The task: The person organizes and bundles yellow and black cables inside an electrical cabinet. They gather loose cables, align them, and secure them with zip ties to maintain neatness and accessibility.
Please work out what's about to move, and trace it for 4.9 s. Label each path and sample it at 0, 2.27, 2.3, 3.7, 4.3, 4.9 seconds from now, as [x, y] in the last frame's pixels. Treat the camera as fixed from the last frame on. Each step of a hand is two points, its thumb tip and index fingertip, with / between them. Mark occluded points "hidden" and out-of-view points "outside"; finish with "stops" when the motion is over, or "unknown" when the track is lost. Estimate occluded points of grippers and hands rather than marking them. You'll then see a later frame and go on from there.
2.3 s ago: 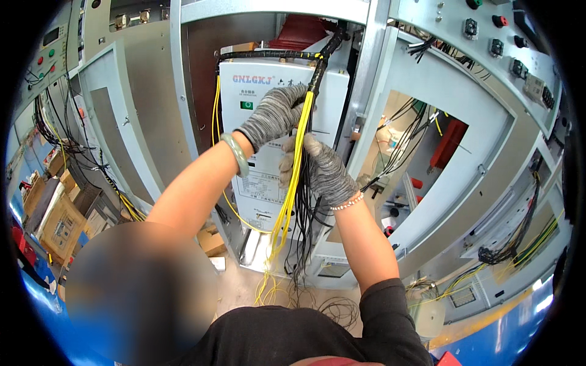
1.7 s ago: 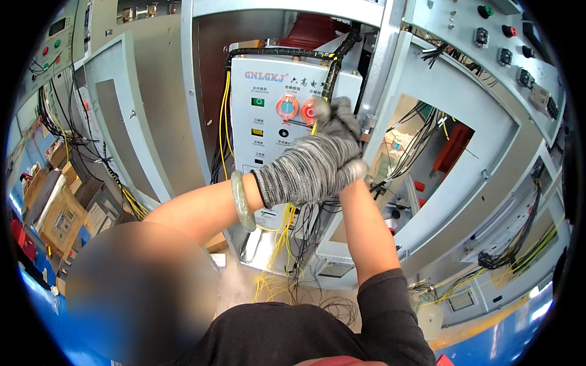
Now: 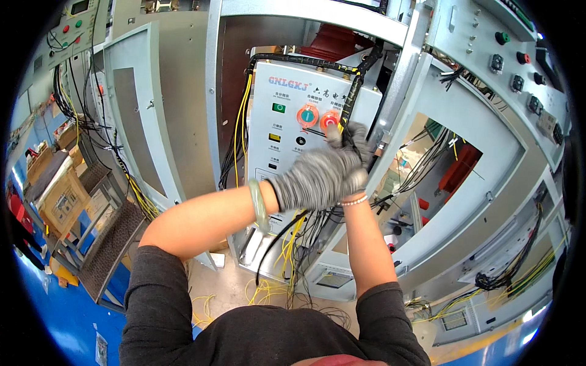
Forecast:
yellow and black cable bundle: [341, 130] [324, 158] [324, 159] [331, 177] [321, 194] [318, 191]
black spiral cable wrap: [351, 142] [311, 236] [302, 236] [351, 210] [325, 248] [326, 237]
left hand: [361, 175]/[357, 163] [287, 269]/[286, 264] [270, 268]/[270, 266] [187, 98]/[190, 74] outside [212, 283]/[210, 278]
right hand: [338, 131]/[340, 132] [348, 134]/[337, 140] [349, 134]/[337, 139] [344, 124]/[336, 128] [341, 130]/[335, 134] [343, 132]/[336, 136]

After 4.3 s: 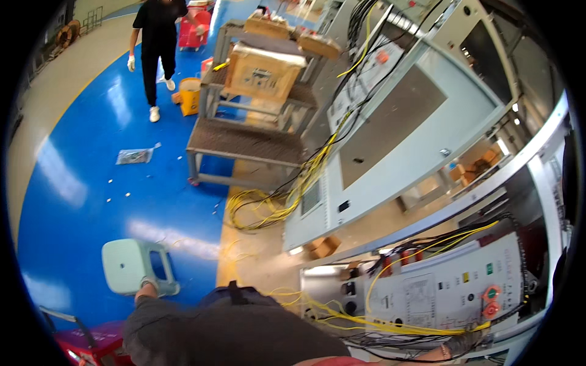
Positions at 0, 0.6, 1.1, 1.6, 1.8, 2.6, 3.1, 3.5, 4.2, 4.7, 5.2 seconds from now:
yellow and black cable bundle: [440, 332] [441, 328] [447, 330] [462, 327] [460, 327] [452, 327] [437, 339] [433, 331] [443, 322] [446, 329] [455, 328]
black spiral cable wrap: [398, 358] [406, 353] [407, 357] outside outside [451, 338] [494, 309] [486, 326] [452, 350] [442, 314] [468, 344]
left hand: [158, 287]/[157, 283] [301, 278]/[302, 272] [310, 273]/[309, 266] [475, 324]/[482, 315] [492, 320]/[485, 323] [492, 319]/[489, 317] [486, 311]/[489, 302] [466, 344]/[471, 337] [485, 316]/[483, 312] [482, 311]/[487, 304] [445, 358]/[451, 353]
right hand: [490, 316]/[484, 313] [488, 318]/[483, 314] [485, 327]/[481, 321] [490, 324]/[485, 319] [489, 325]/[490, 324] [439, 323]/[430, 323] [469, 320]/[467, 324] [471, 312]/[462, 309] [441, 356]/[441, 350] [467, 316]/[473, 311] [479, 316]/[475, 314]

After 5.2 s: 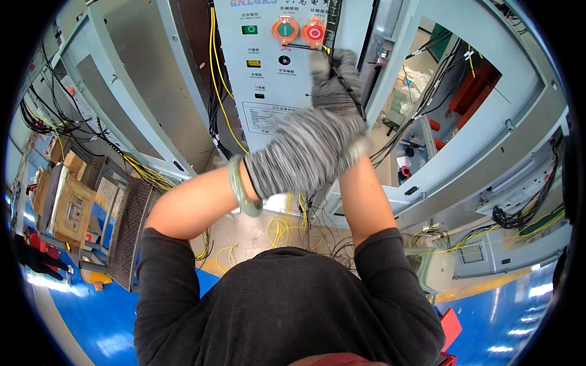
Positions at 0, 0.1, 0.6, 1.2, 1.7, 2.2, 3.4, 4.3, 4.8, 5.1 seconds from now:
yellow and black cable bundle: [319, 101] [318, 89] [312, 122] [314, 141] [316, 109] [322, 109] [323, 116] [312, 121] [322, 127] [321, 134]
black spiral cable wrap: [350, 91] [364, 94] [349, 132] [277, 106] [366, 131] [325, 52] [321, 61] [323, 74] [311, 108] [318, 84]
left hand: [349, 137]/[351, 121] [344, 124]/[348, 106] [328, 57]/[322, 51] [315, 77]/[313, 78] [335, 64]/[320, 59] [316, 73]/[318, 57] [322, 79]/[322, 71] [326, 87]/[313, 70] [320, 91]/[323, 80] [317, 96]/[313, 93]
right hand: [318, 59]/[319, 64] [332, 49]/[321, 57] [323, 99]/[299, 111] [308, 90]/[319, 82] [340, 68]/[313, 79] [313, 112]/[313, 111] [330, 111]/[315, 115] [335, 74]/[315, 87] [328, 111]/[314, 120] [315, 103]/[326, 98]

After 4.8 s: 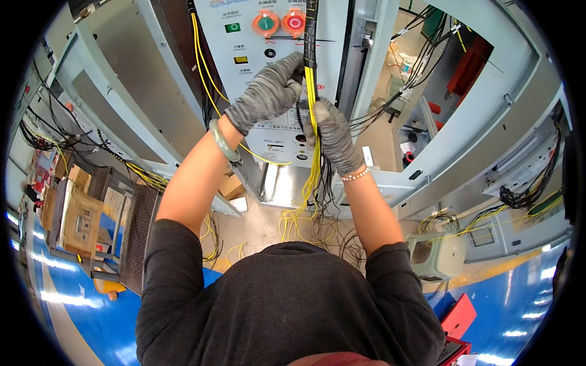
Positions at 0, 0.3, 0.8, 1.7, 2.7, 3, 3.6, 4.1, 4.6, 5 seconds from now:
yellow and black cable bundle: [313, 114] [314, 122] [312, 116] [321, 144] [309, 121] [316, 124] [313, 130] [308, 128] [318, 122] [311, 143]
black spiral cable wrap: [300, 96] [305, 72] [352, 90] [327, 60] [308, 78] [305, 87] [344, 105] [308, 84] [340, 122] [309, 90]
left hand: [308, 79]/[310, 68] [304, 84]/[301, 81] [316, 76]/[300, 67] [316, 109]/[310, 102] [305, 97]/[309, 85] [298, 91]/[299, 105] [320, 91]/[311, 84] [302, 97]/[301, 85] [335, 166]/[340, 149] [319, 96]/[312, 90]
right hand: [317, 98]/[305, 108] [305, 92]/[316, 86] [326, 68]/[309, 80] [329, 98]/[324, 95] [307, 119]/[299, 128] [304, 108]/[316, 108] [318, 92]/[303, 110] [296, 131]/[300, 130] [316, 94]/[304, 99] [314, 109]/[302, 124]

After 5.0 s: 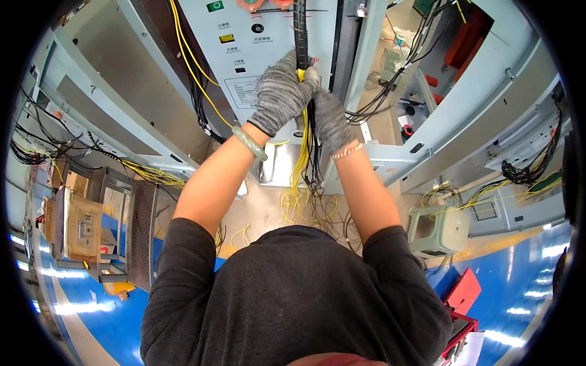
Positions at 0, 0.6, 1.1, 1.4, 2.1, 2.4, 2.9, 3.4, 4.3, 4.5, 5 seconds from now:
yellow and black cable bundle: [308, 119] [304, 103] [310, 92] [302, 116] [307, 107] [310, 109] [311, 98] [309, 124] [309, 101] [318, 103] [311, 128]
black spiral cable wrap: [301, 62] [267, 50] [349, 103] [338, 93] [303, 71] [299, 78] [320, 102] [336, 108] [315, 106] [349, 96] [332, 107]
left hand: [313, 68]/[305, 63] [297, 79]/[294, 70] [346, 148]/[343, 141] [314, 82]/[300, 70] [302, 85]/[302, 75] [293, 84]/[289, 91] [332, 144]/[331, 132] [316, 81]/[304, 74] [326, 135]/[322, 129] [322, 123]/[316, 111] [316, 93]/[313, 85]
right hand: [309, 82]/[296, 100] [294, 103]/[305, 93] [308, 75]/[298, 80] [310, 80]/[295, 92] [317, 99]/[295, 113] [303, 99]/[302, 102] [311, 85]/[309, 86] [314, 94]/[300, 117] [307, 90]/[303, 94] [322, 82]/[312, 97] [321, 125]/[302, 144]

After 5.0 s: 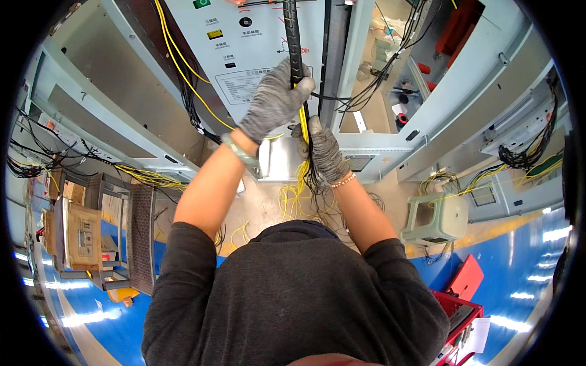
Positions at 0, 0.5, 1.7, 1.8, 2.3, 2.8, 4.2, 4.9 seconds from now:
yellow and black cable bundle: [305, 119] [306, 113] [307, 100] [316, 101] [315, 114] [311, 109] [303, 113] [306, 122]
black spiral cable wrap: [325, 97] [297, 80] [320, 102] [339, 108] [311, 85] [278, 124] [322, 130] [304, 98]
left hand: [308, 83]/[304, 76] [299, 89]/[297, 83] [337, 132]/[331, 124] [346, 145]/[342, 131] [316, 94]/[316, 86] [297, 93]/[306, 94] [306, 105]/[312, 102] [304, 114]/[309, 100]
right hand: [315, 116]/[297, 136] [302, 114]/[300, 116] [304, 85]/[301, 87] [318, 83]/[305, 89] [306, 102]/[303, 120] [303, 111]/[306, 114] [298, 124]/[297, 119] [305, 136]/[297, 142]

